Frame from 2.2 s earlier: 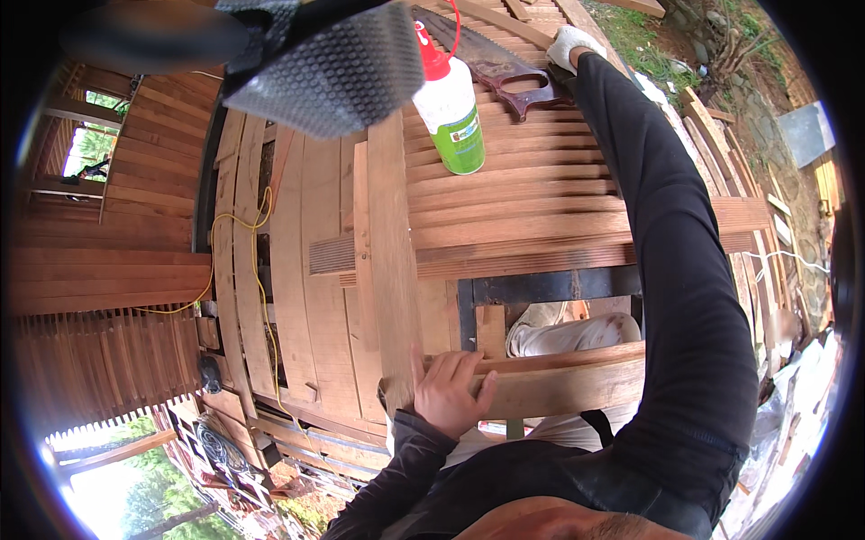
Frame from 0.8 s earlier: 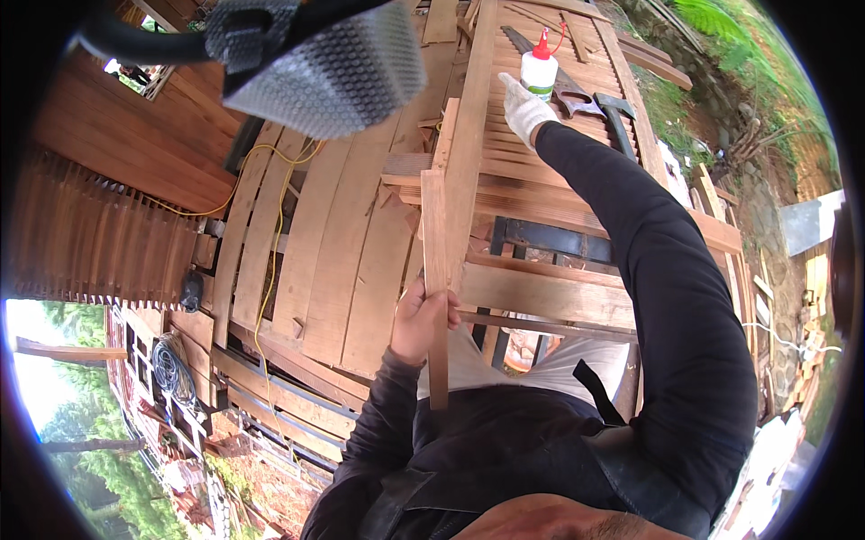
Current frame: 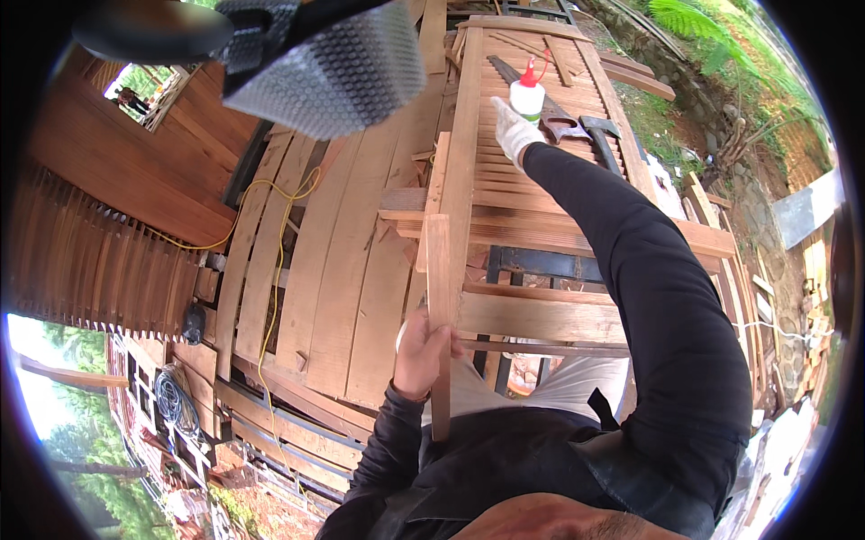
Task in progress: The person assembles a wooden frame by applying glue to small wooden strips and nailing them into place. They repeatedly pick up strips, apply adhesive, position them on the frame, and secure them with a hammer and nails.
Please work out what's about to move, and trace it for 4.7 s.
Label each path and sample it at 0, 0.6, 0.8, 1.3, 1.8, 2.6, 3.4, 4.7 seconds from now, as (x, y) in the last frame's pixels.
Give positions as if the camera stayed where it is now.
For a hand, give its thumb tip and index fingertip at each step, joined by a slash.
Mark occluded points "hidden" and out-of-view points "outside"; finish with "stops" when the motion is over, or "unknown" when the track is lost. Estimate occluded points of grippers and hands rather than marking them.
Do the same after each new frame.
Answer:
white glue bottle with green label and red nozzle: (526, 103) (716, 252) (718, 289) (720, 292) (724, 299) (728, 301) (722, 296) (738, 300)
short thin wooden strip: (439, 321) (520, 339) (547, 363) (542, 373) (542, 376) (542, 378) (542, 380) (542, 370)
left hand: (442, 324)/(444, 306) (513, 351)/(510, 363) (539, 375)/(535, 385) (536, 384)/(528, 395) (536, 389)/(534, 393) (536, 390)/(534, 394) (537, 392)/(535, 395) (533, 390)/(536, 366)
right hand: (510, 135)/(504, 114) (754, 249)/(752, 227) (752, 282)/(751, 252) (739, 277)/(750, 256) (738, 278)/(748, 259) (746, 281)/(755, 262) (729, 283)/(746, 261) (762, 294)/(776, 276)

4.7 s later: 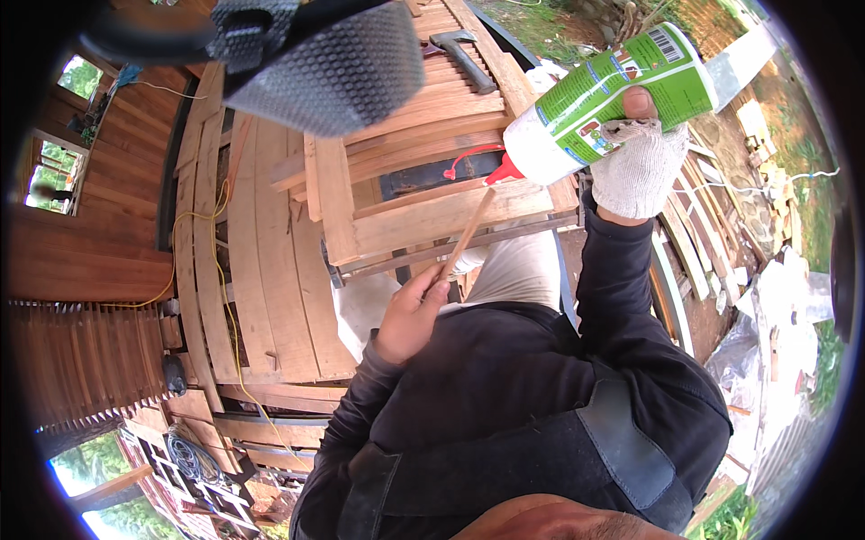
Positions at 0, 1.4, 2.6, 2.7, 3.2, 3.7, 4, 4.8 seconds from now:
white glue bottle with green label and red nozzle: (604, 109) (596, 114) (445, 38) (447, 34) (438, 48) stops
short thin wooden strip: (449, 263) (435, 265) (380, 269) (381, 262) (306, 201) (431, 137) (419, 139) (416, 140)
left hand: (444, 284)/(444, 263) (443, 281)/(427, 256) (373, 281)/(385, 268) (373, 273)/(388, 261) (275, 199)/(315, 174) (394, 141)/(396, 141) (378, 146)/(381, 146) (375, 148)/(377, 152)
right hand: (620, 87)/(635, 68) (577, 111)/(607, 75) (444, 73)/(431, 66) (447, 73)/(433, 66) (403, 241)/(381, 187) (512, 144)/(497, 120) (489, 138)/(474, 119) (484, 136)/(470, 118)

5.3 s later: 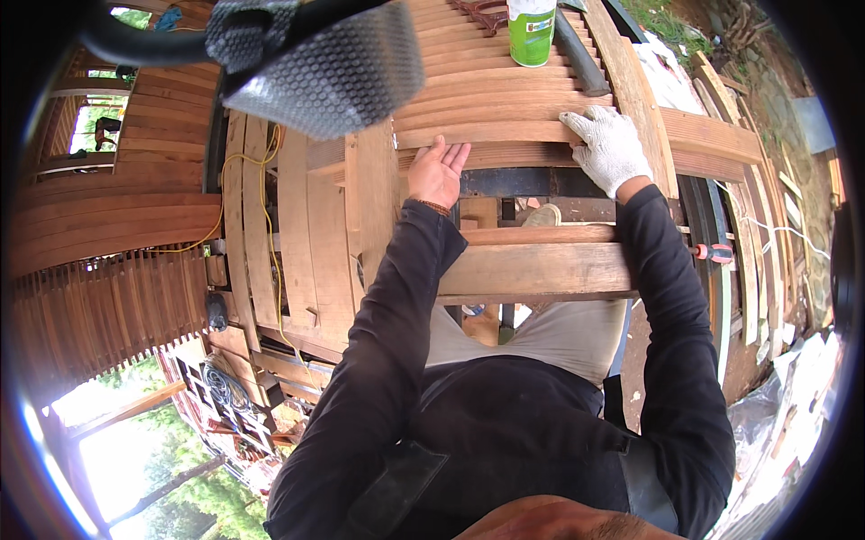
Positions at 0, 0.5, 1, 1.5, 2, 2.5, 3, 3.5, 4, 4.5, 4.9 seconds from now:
short thin wooden strip: (492, 131) (494, 131) (510, 127) (519, 128) (518, 116) (513, 115) (508, 115) (508, 116) (508, 118) (507, 127) (507, 127)
dark metal hammer: (576, 54) (576, 54) (569, 27) (680, 92) (666, 190) (662, 183) (672, 175) (667, 177) (658, 155) (412, 63) (384, 75)
left hand: (438, 133)/(441, 136) (436, 134)/(438, 137) (519, 137)/(503, 112) (546, 137)/(543, 107) (546, 127)/(539, 98) (543, 126)/(538, 100) (546, 126)/(541, 105) (536, 126)/(540, 100) (536, 132)/(535, 99) (487, 226)/(480, 212) (496, 234)/(484, 225)
right hand: (579, 144)/(566, 116) (579, 142)/(566, 115) (565, 69)/(582, 50) (671, 162)/(684, 140) (652, 244)/(674, 192) (655, 229)/(670, 176) (662, 221)/(680, 171) (656, 228)/(678, 178) (646, 226)/(664, 164) (418, 124)/(426, 100) (402, 63)/(424, 57)

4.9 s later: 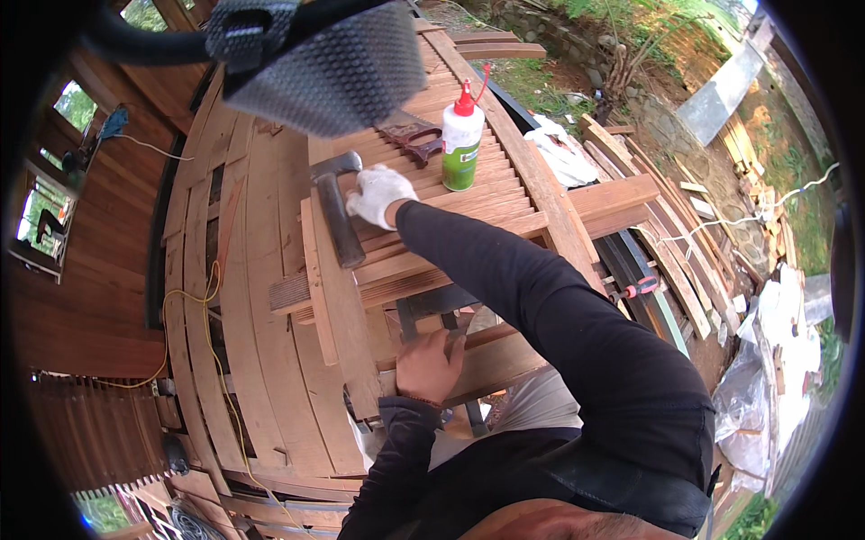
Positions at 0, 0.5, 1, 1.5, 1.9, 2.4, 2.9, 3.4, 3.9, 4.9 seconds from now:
hand saw with reddish-brown handle: (406, 134) (364, 121) (611, 251) (638, 290) (597, 288) (618, 306) (612, 324) (615, 326) (607, 299) (609, 331)
left hand: (458, 341)/(445, 336) (464, 338)/(449, 332) (452, 322)/(440, 316) (519, 206)/(510, 209) (524, 207)/(515, 209) (522, 202)/(506, 206) (518, 202)/(499, 207) (520, 201)/(501, 206) (519, 202)/(500, 207) (521, 214)/(505, 205)
right hand: (348, 200)/(364, 192) (378, 154)/(381, 137) (588, 321)/(637, 238) (641, 368)/(651, 345) (610, 341)/(612, 333) (610, 380)/(615, 369) (601, 402)/(612, 389) (603, 405)/(609, 391) (588, 379)/(596, 365) (604, 404)/(608, 396)

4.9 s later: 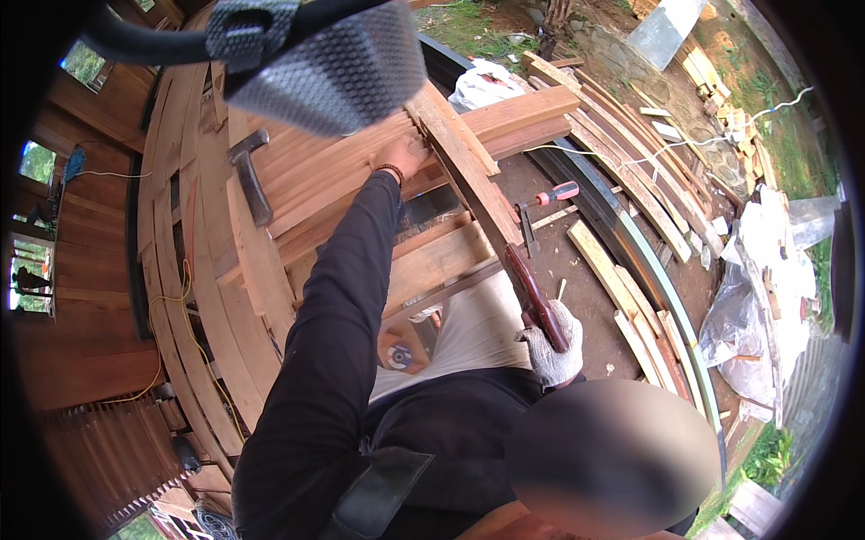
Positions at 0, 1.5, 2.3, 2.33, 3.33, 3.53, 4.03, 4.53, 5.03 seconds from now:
white glue bottle with green label and red nozzle: (329, 112) (329, 112) (329, 112) (329, 112) (329, 112) (329, 112) (329, 112) (349, 121) (444, 249)
hand saw with reddish-brown handle: (495, 236) (495, 241) (497, 243) (497, 248) (389, 83) (375, 84) stops
left hand: (425, 148)/(412, 143) (426, 152)/(410, 143) (426, 158)/(411, 144) (426, 159)/(412, 145) (401, 269)/(386, 249) (402, 271)/(387, 252) (403, 265)/(388, 251) (395, 259)/(354, 237) (452, 251)/(445, 240)
right hand: (519, 321)/(528, 313) (518, 326)/(529, 315) (518, 323)/(529, 312) (517, 323)/(526, 312) (414, 111)/(418, 107) (400, 112)/(399, 95) (427, 101)/(436, 69) (345, 140)/(354, 108) (470, 224)/(442, 198)

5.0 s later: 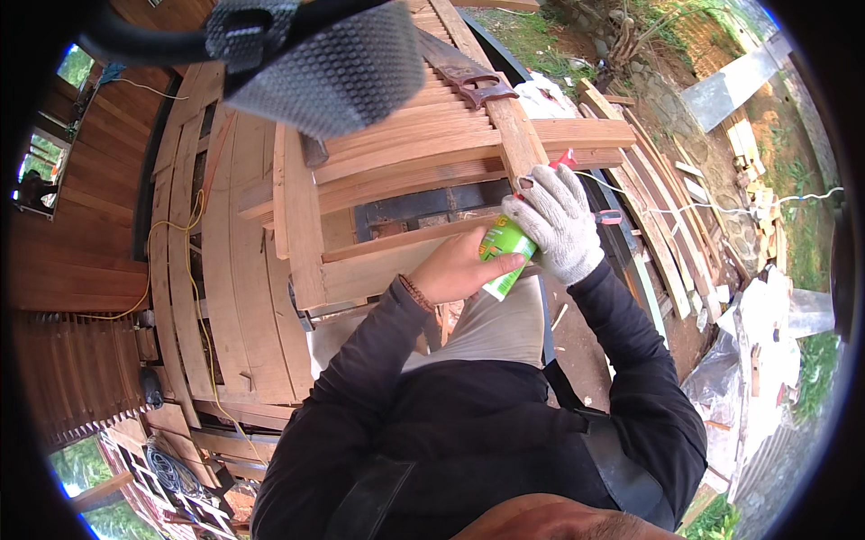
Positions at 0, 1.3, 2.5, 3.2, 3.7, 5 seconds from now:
white glue bottle with green label and red nozzle: (516, 239) (559, 112) (559, 114) (557, 123) (557, 121) (378, 129)
short thin wooden strip: (408, 150) (407, 160) (406, 160) (405, 160) (407, 159) (395, 170)
left hand: (512, 245)/(500, 233) (467, 157)/(469, 138) (468, 156)/(470, 138) (467, 157)/(468, 138) (468, 157)/(470, 138) (457, 168)/(450, 144)
right hand: (531, 224)/(519, 192) (536, 116)/(552, 98) (535, 118)/(555, 99) (529, 128)/(550, 110) (528, 127)/(550, 107) (408, 136)/(396, 115)

